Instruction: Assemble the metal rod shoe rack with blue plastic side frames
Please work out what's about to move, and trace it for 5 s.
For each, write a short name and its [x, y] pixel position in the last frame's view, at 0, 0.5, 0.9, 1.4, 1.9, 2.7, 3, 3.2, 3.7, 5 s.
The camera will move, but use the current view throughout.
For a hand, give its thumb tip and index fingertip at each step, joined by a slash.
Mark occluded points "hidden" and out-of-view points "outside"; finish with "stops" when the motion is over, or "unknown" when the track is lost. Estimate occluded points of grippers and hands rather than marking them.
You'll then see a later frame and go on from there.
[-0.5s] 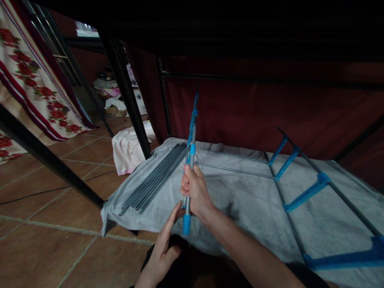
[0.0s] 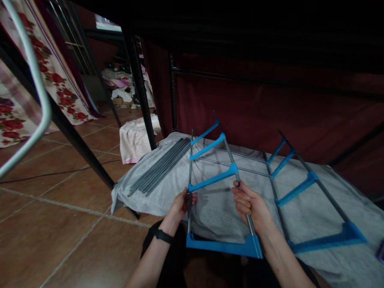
blue and metal side frame: [213, 178] [220, 182] [219, 183] [218, 183] [217, 185] [218, 186] [218, 187] [219, 186] [214, 174] [214, 171]
left hand: [187, 189]/[192, 194] [195, 194]/[193, 198] [199, 193]/[196, 197] [196, 192]/[196, 196] [190, 188]/[191, 199] [189, 190]/[189, 197] [189, 191]/[189, 196] [189, 188]/[195, 191] [185, 172]/[190, 175] [185, 162]/[190, 169]
right hand: [241, 184]/[238, 185] [254, 192]/[253, 193] [252, 193]/[250, 194] [251, 196]/[249, 198] [248, 199]/[245, 201] [251, 202]/[247, 206] [252, 205]/[248, 210] [254, 206]/[252, 211] [246, 192]/[241, 197] [241, 190]/[238, 199]

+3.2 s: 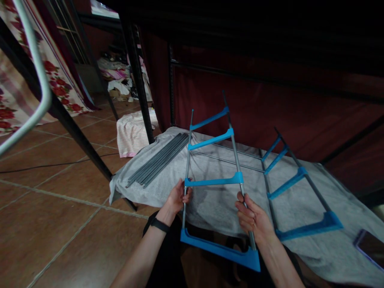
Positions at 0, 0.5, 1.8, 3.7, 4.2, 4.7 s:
blue and metal side frame: [214, 179] [210, 167] [209, 164] [197, 154] [182, 148] [178, 147]
left hand: [185, 180]/[191, 184] [182, 165]/[186, 168] [182, 156]/[187, 163] [187, 176]/[187, 166] [160, 194]/[157, 186] [171, 192]/[170, 190]
right hand: [246, 197]/[243, 202] [238, 183]/[234, 189] [235, 182]/[232, 191] [204, 148]/[205, 151] [168, 142]/[170, 142] [176, 160]/[175, 159]

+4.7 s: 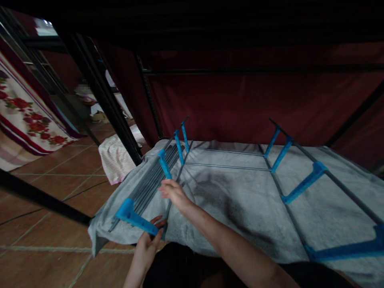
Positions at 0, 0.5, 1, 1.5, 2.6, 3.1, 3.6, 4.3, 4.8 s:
blue and metal side frame: [165, 166] [162, 171] [161, 172] [158, 171] [148, 174] [161, 167] [165, 168] [166, 168] [161, 169]
left hand: [164, 228]/[164, 222] [157, 229]/[155, 221] [155, 230]/[150, 223] [149, 225]/[147, 226] [141, 228]/[139, 233] [156, 211]/[154, 214] [169, 211]/[163, 212] unknown
right hand: [164, 185]/[163, 184] [185, 183]/[180, 186] unknown

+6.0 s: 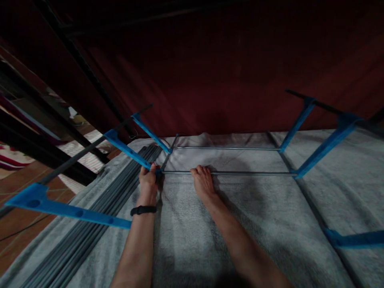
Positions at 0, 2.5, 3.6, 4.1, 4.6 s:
blue and metal side frame: hidden [130, 182] [111, 218] [95, 248] [93, 259]
blue and metal side frame: [348, 204] outside outside outside outside
gray metal rod: [229, 173] [265, 220] stops
right hand: [194, 176]/[191, 174] [308, 166]/[314, 162] [352, 183]/[353, 183] [375, 206]/[375, 206] outside

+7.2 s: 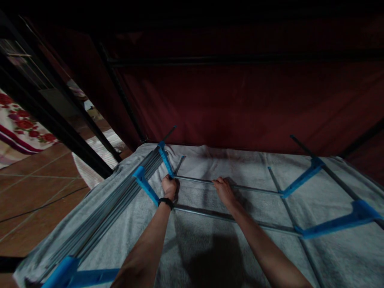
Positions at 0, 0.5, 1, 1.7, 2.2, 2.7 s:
blue and metal side frame: hidden [123, 226] [126, 226] [130, 218] [133, 220] [123, 239]
gray metal rod: [237, 219] [237, 219] [237, 219] [237, 219] [227, 218] [225, 214]
right hand: [215, 186]/[212, 186] [216, 187]/[211, 187] [216, 186]/[211, 187] [216, 187]/[212, 182] [289, 242]/[288, 229] unknown

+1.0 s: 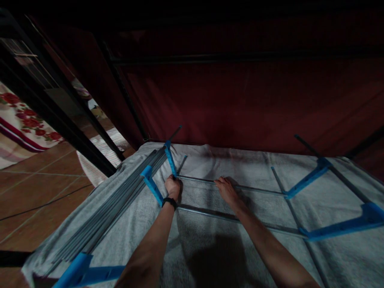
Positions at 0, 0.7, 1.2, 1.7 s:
blue and metal side frame: [129, 224] [133, 216] [136, 218] [126, 238]
gray metal rod: [240, 219] [240, 219] [230, 218] [228, 214]
left hand: [177, 179]/[177, 178] [177, 180]/[178, 177] [180, 204]/[178, 196] [167, 207]/[166, 200]
right hand: [218, 186]/[213, 187] [218, 187]/[214, 182] [293, 244]/[292, 230] unknown

